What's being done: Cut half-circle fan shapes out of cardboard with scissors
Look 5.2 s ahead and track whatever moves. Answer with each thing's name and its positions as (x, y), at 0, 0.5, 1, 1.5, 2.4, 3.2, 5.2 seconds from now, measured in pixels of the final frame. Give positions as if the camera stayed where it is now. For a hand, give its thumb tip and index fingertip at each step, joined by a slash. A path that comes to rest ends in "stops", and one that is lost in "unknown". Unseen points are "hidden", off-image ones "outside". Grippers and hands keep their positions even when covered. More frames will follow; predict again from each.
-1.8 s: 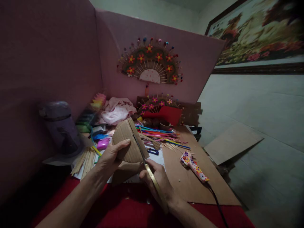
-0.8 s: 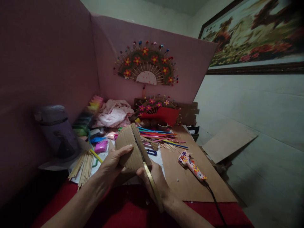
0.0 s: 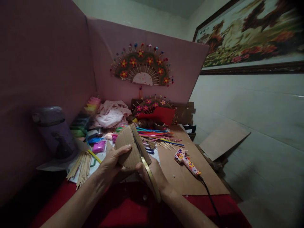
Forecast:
gold-handled scissors: (143, 160) (142, 162) (142, 160) (141, 159) (143, 161) (141, 159) (155, 145)
half-circle cardboard piece: (129, 148) (128, 148) (130, 150) (129, 150) (131, 150) (127, 150) (141, 155)
left hand: (133, 147)/(132, 145) (131, 147)/(130, 143) (133, 148)/(132, 146) (132, 148)/(131, 145) (133, 148)/(133, 146) (132, 148)/(130, 145) (144, 159)/(145, 155)
right hand: (133, 165)/(137, 161) (136, 171)/(137, 167) (135, 166)/(136, 165) (135, 165)/(136, 163) (138, 163)/(136, 161) (139, 163)/(137, 163) (146, 148)/(144, 141)

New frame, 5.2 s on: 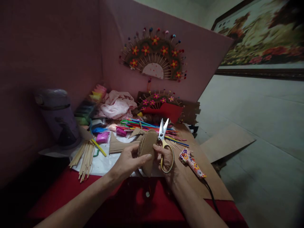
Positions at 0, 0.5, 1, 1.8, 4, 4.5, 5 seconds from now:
gold-handled scissors: (163, 142) (165, 142) (172, 141) (166, 143) hidden (149, 154) (149, 154)
half-circle cardboard piece: (148, 151) (144, 149) (139, 147) (143, 155) (135, 141) (117, 129) (116, 129)
left hand: (153, 156)/(152, 151) (150, 150)/(146, 143) (141, 147)/(141, 145) (147, 151)/(148, 147) (147, 140)/(140, 134) (123, 126)/(119, 124) (125, 126)/(121, 122)
right hand: (153, 145)/(151, 137) (150, 147)/(151, 137) (168, 139)/(162, 134) (156, 145)/(158, 141) unknown

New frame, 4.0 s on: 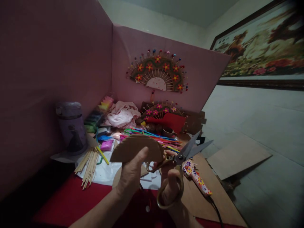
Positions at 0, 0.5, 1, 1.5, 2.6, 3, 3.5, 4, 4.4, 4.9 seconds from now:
half-circle cardboard piece: (137, 149) (121, 138) (120, 138) (121, 138) (122, 138) (122, 139) (121, 139) (123, 139) stops
left hand: (148, 149)/(142, 143) (127, 135)/(123, 133) (128, 135)/(125, 131) (129, 134)/(126, 131) (130, 135)/(126, 132) (130, 136)/(126, 134) (131, 135)/(127, 133) (133, 136)/(130, 135) (134, 137)/(131, 136) (135, 139)/(133, 139)

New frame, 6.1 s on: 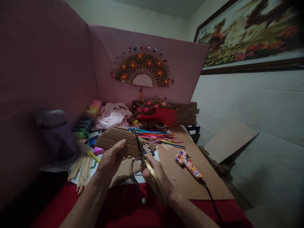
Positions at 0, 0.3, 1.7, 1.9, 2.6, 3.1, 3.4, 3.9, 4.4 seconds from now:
gold-handled scissors: (144, 161) (146, 162) (147, 162) (150, 160) (148, 159) (161, 151) (160, 154) (159, 150) (158, 152)
half-circle cardboard piece: (118, 141) (120, 141) (120, 142) (119, 145) (119, 147) (125, 152) (130, 156) (133, 155) (132, 155)
left hand: (126, 140)/(124, 138) (128, 142)/(126, 140) (127, 144)/(126, 141) (122, 144)/(121, 143) (115, 144)/(121, 145) (130, 160)/(129, 149) (137, 166)/(139, 155) (135, 153)/(136, 146) (136, 150)/(137, 144)
right hand: (145, 171)/(138, 163) (144, 172)/(139, 164) (142, 167)/(141, 169) (143, 167)/(142, 162) (136, 164)/(140, 158) (145, 161)/(151, 144) (142, 161)/(149, 143) (144, 157)/(151, 148) (144, 156)/(151, 146)

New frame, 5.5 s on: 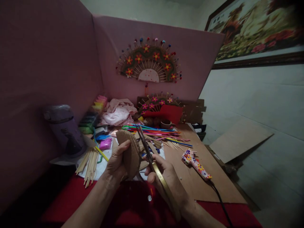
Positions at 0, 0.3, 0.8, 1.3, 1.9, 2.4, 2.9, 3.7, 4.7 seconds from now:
gold-handled scissors: (153, 165) (152, 164) (155, 166) (157, 166) (158, 169) (160, 162) (162, 141) hidden (169, 140)
half-circle cardboard piece: (129, 152) (129, 151) (129, 151) (130, 152) (128, 152) (129, 153) (121, 145) hidden (155, 137)
bunch of cardboard scraps: (130, 175) (130, 175) (130, 175) (130, 175) (130, 175) (130, 175) (130, 175) (130, 175) (127, 169)
left hand: (132, 142)/(132, 142) (133, 144)/(132, 141) (133, 148)/(133, 136) (133, 149)/(134, 141) (133, 152)/(133, 138) (134, 150)/(134, 144) (125, 136)/(124, 136) (129, 126)/(138, 133) (132, 165)/(131, 159)
right hand: (142, 176)/(144, 164) (144, 179)/(146, 163) (146, 182)/(148, 166) (148, 182)/(153, 171) (146, 191)/(152, 171) (150, 170)/(154, 165) (151, 143)/(154, 139) unknown

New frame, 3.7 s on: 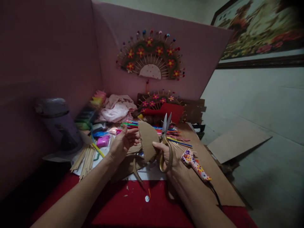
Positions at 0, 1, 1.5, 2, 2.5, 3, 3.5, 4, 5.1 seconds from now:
gold-handled scissors: hidden (170, 139) (165, 141) stops
half-circle cardboard piece: hidden (154, 136) (149, 142) stops
bunch of cardboard scraps: (126, 167) (125, 168) (120, 133) (130, 106) (147, 102) hidden hidden hidden hidden
left hand: (128, 124)/(137, 131) (130, 164)/(128, 157) (117, 129)/(118, 128) (124, 108)/(128, 102) (142, 101)/(145, 98) (137, 105)/(141, 102) (144, 114)/(150, 109) (147, 110)/(146, 107) (145, 108)/(144, 105)

